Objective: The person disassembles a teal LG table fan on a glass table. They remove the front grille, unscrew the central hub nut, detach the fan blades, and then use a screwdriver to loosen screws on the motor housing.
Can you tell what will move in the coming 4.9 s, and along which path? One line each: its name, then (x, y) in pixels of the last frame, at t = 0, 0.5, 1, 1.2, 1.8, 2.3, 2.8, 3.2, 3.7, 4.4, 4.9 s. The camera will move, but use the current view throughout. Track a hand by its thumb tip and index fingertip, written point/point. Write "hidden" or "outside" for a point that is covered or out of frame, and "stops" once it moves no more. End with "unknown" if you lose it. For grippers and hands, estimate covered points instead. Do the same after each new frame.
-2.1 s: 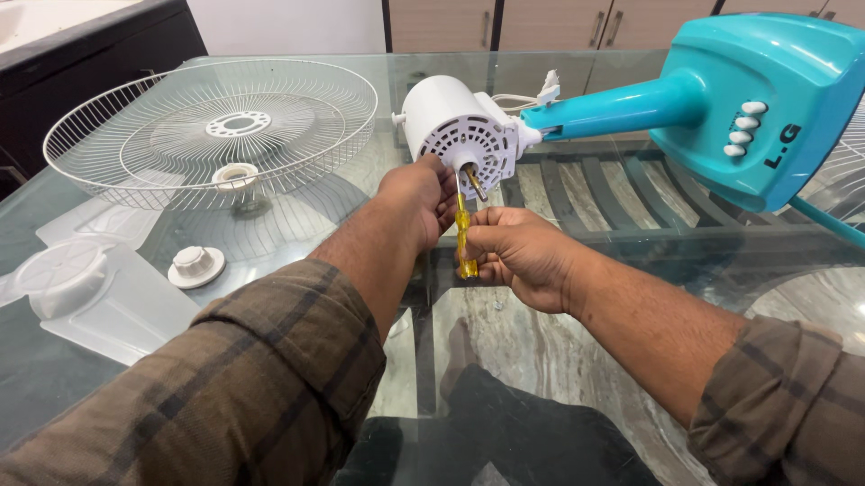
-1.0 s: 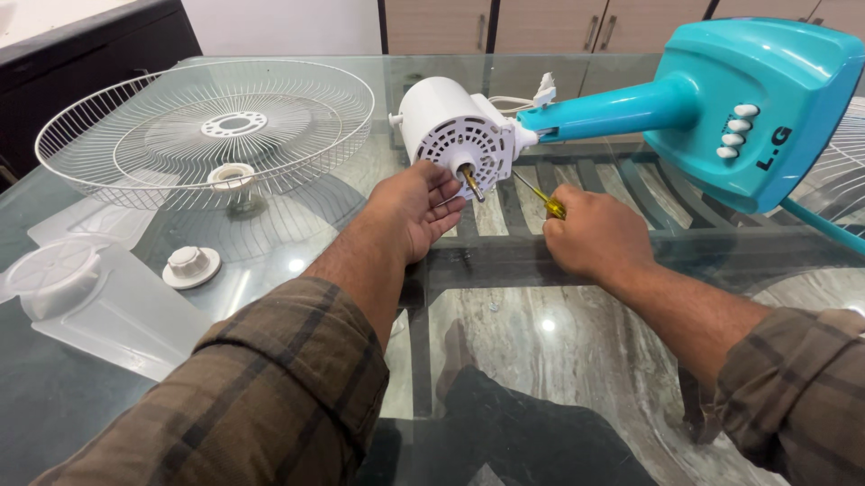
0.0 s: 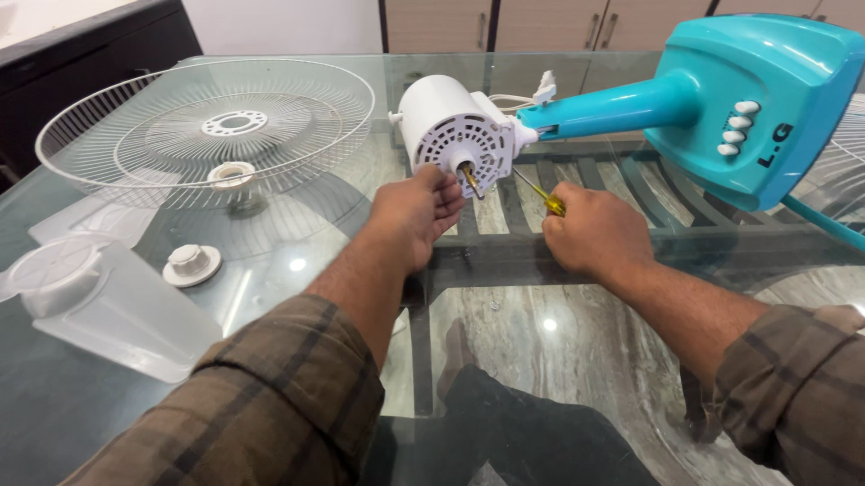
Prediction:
teal table fan body with white motor: (643, 107) (643, 107) (643, 107) (643, 107) (643, 107) (643, 107) (643, 107) (643, 107) (643, 107) (628, 105) (631, 120)
left hand: (445, 172)/(456, 182) (424, 208)/(417, 207) (326, 237)/(317, 232) (320, 241)/(314, 239) (323, 241)/(314, 237) (329, 244)/(311, 234) (347, 249)/(300, 225) (345, 251)/(296, 227) (401, 204)/(380, 211) (470, 191)/(478, 198) (436, 190)/(442, 207)

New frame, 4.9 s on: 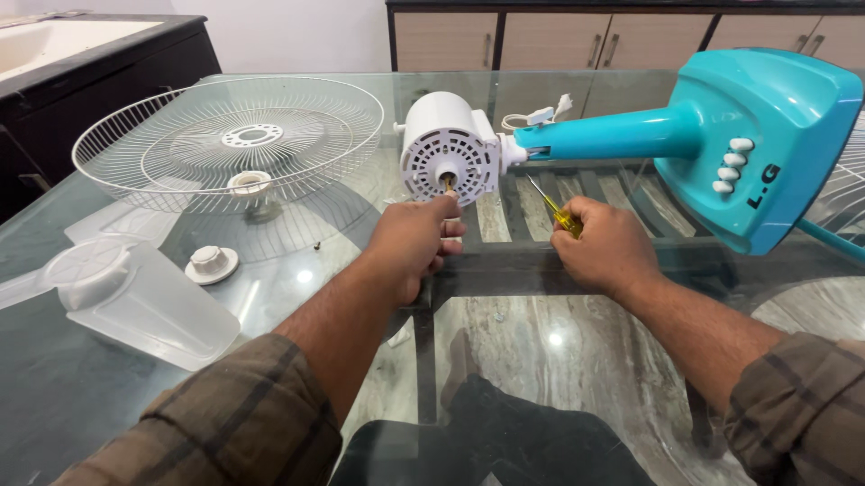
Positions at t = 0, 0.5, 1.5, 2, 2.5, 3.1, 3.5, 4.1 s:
yellow-handled screwdriver: (560, 215) (556, 233) (485, 234) (485, 229) (487, 229) (486, 229) (487, 228) (486, 220)
left hand: (452, 200)/(457, 216) (478, 266)/(454, 263) (486, 285)/(471, 226) (492, 279)/(480, 230) (492, 275)/(475, 251) (493, 274)/(475, 243) (488, 270)/(474, 238) (493, 268)/(473, 234)
right hand: (560, 233)/(564, 223) (550, 246)/(563, 233) (483, 218)/(471, 232) (487, 217)/(466, 233) (491, 216)/(469, 228) (489, 215)/(469, 229) (490, 212)/(471, 230) (487, 224)/(474, 236)

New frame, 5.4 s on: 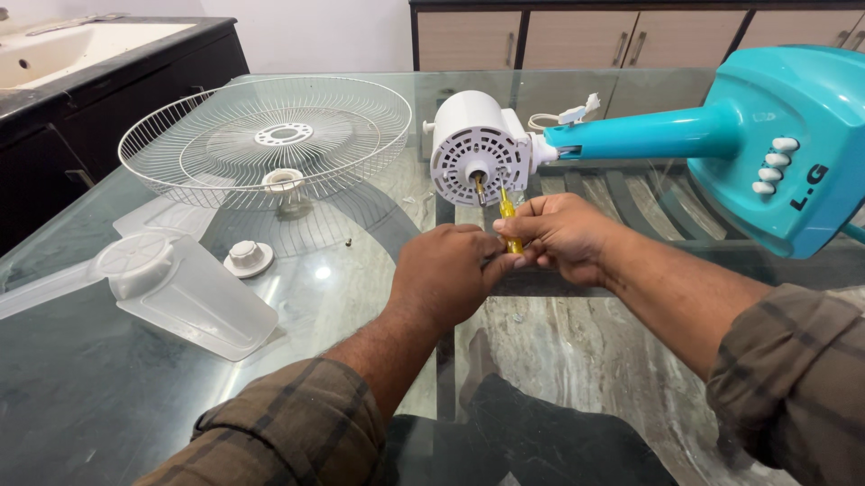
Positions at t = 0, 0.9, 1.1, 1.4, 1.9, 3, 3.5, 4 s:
left hand: (517, 263)/(496, 258) (498, 226)/(477, 237) (480, 186)/(490, 219) (484, 186)/(494, 206) (485, 189)/(496, 209) (485, 194)/(504, 216) stops
right hand: (501, 222)/(508, 232) (515, 212)/(496, 229) (513, 212)/(497, 229) (513, 212)/(501, 230) (498, 223)/(500, 237) (516, 200)/(501, 218) (515, 212)/(497, 218) (503, 214)/(502, 223)

